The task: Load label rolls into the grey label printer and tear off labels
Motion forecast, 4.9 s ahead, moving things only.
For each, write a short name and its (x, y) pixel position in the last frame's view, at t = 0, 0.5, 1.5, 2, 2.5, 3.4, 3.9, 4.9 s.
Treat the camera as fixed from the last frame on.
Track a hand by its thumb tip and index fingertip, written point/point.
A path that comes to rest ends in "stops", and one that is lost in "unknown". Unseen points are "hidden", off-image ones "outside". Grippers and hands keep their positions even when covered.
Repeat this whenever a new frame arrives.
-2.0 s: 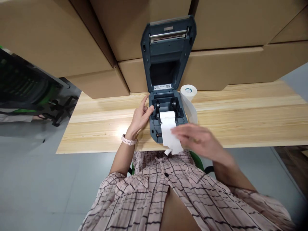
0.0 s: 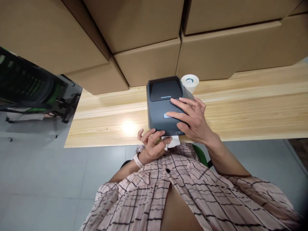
grey label printer: (167, 107) (161, 81) stops
small white label roll: hidden hidden (165, 108) (167, 107) (217, 98) (209, 103) stops
large white label roll: (190, 84) (190, 84) (190, 84) (190, 84) (190, 84) (188, 84) (165, 102) (166, 104)
left hand: (165, 139)/(171, 141) (147, 133)/(142, 115) (158, 107)/(147, 87) (156, 108)/(148, 86) (156, 108)/(149, 87) (155, 108)/(146, 86) (155, 108)/(147, 86) (154, 108)/(143, 86)
right hand: (175, 122)/(166, 115) (192, 124)/(189, 99) (164, 98)/(161, 102) (163, 103)/(158, 107) (213, 104)/(203, 93) (183, 89)/(181, 85) (168, 111)/(168, 97) (167, 113)/(168, 103)

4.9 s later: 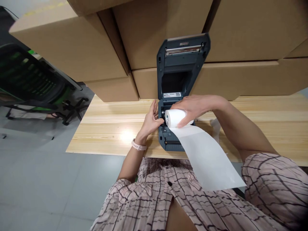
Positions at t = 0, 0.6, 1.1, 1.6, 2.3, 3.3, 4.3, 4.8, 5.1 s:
grey label printer: (174, 96) (174, 96) (174, 96) (174, 96) (175, 96) (177, 121) (178, 121) (177, 120) (182, 111)
left hand: (163, 120)/(154, 98) (165, 121)/(156, 98) (164, 120)/(159, 98) (173, 135)/(182, 121) (181, 154)/(190, 143) (166, 136)/(152, 117) (149, 146)/(153, 145) (168, 149)/(156, 128) (153, 123)/(157, 107)
right hand: (177, 127)/(178, 117) (172, 124)/(172, 114) (176, 144)/(169, 131) (179, 152)/(172, 143) (232, 19)/(203, 22) (195, 138)/(198, 118) (176, 144)/(176, 132) (200, 146)/(199, 125) (212, 130)/(215, 98)

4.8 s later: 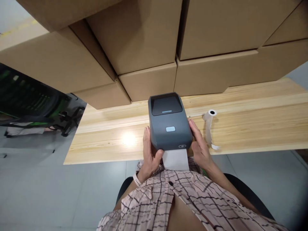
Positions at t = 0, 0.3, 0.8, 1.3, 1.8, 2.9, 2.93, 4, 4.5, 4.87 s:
grey label printer: (168, 121) (170, 112) (164, 99) stops
small white label roll: (211, 115) (211, 115) (211, 115) (211, 115) hidden (224, 123) (221, 127) (168, 125) (167, 125) (168, 129)
large white label roll: (165, 117) (165, 117) (165, 117) (165, 116) (200, 95) (188, 102) stops
left hand: (162, 151)/(148, 131) (142, 127)/(145, 111) (160, 122)/(149, 104) (159, 123)/(149, 103) (156, 124)/(150, 103) (157, 124)/(150, 103) (157, 124)/(150, 103) (161, 122)/(148, 103) (160, 122)/(148, 103) (167, 132)/(166, 123)
right hand: (192, 144)/(189, 123) (197, 128)/(197, 96) (168, 73)/(183, 34) (162, 124)/(151, 105) (195, 105)/(192, 70) (228, 131)/(203, 122) (219, 134)/(195, 124) (163, 139)/(156, 113) (163, 141)/(155, 110) (163, 140)/(156, 107)

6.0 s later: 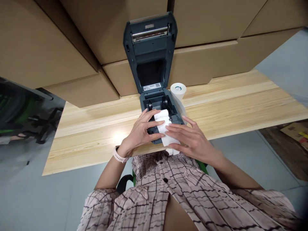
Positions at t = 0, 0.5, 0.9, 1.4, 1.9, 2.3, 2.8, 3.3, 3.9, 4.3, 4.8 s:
grey label printer: (155, 89) (155, 89) (155, 89) (164, 106) (161, 111) (159, 110) (161, 113) (162, 112) (156, 92) stops
left hand: (164, 136)/(166, 122) (160, 137)/(165, 122) (116, 30)/(113, 6) (162, 109)/(166, 104) (159, 140)/(169, 129) (170, 150)/(168, 146) (169, 146)/(173, 149) (147, 146)/(141, 131) (155, 116)/(141, 103) (154, 115)/(144, 102) (152, 116)/(143, 102)
right hand: (169, 145)/(161, 131) (168, 147)/(162, 135) (188, 136)/(183, 124) (214, 124)/(211, 107) (183, 130)/(169, 116) (182, 128)/(169, 115) (175, 132)/(166, 120) (182, 134)/(171, 111) (176, 37)/outside (166, 26)/(173, 1) (152, 112)/(149, 114)

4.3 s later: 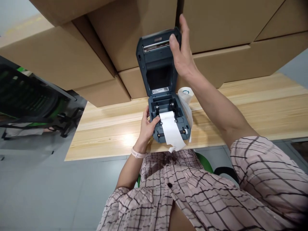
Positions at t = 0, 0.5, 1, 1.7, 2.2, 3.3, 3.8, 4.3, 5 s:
small white label roll: (167, 116) (166, 117) (219, 107) (205, 108) stops
large white label roll: (185, 95) (185, 95) (185, 95) (186, 96) hidden (166, 111) stops
left hand: (160, 116)/(152, 104) (159, 117)/(152, 104) (156, 117)/(148, 103) (157, 117)/(149, 106) (157, 117)/(150, 105) (155, 118)/(144, 103) (155, 117)/(146, 103) (154, 117)/(148, 105) (169, 129)/(170, 110)
right hand: (172, 38)/(181, 17) (158, 113)/(156, 115) (218, 109)/(211, 89) (189, 105)/(181, 90) unknown

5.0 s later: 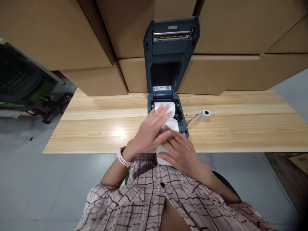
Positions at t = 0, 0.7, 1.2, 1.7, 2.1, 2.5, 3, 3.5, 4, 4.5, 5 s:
grey label printer: (166, 90) (166, 90) (166, 90) (167, 90) (170, 110) (166, 113) (165, 112) (166, 115) stops
left hand: (167, 132)/(171, 112) (177, 142)/(179, 127) (144, 125)/(156, 120) outside/(163, 30) (166, 125)/(176, 116) (162, 139)/(173, 128) (164, 139)/(173, 127) (141, 147)/(147, 148) (175, 151)/(173, 156) (175, 154)/(169, 160) (151, 141)/(145, 124)
right hand: (157, 154)/(156, 138) (163, 151)/(161, 145) (164, 156)/(158, 147) (165, 163)/(160, 151) (165, 168)/(162, 161) (202, 126)/(185, 107) (171, 114)/(163, 96) (167, 120)/(163, 102) (172, 123)/(160, 107) (167, 122)/(157, 103) (187, 133)/(184, 112)

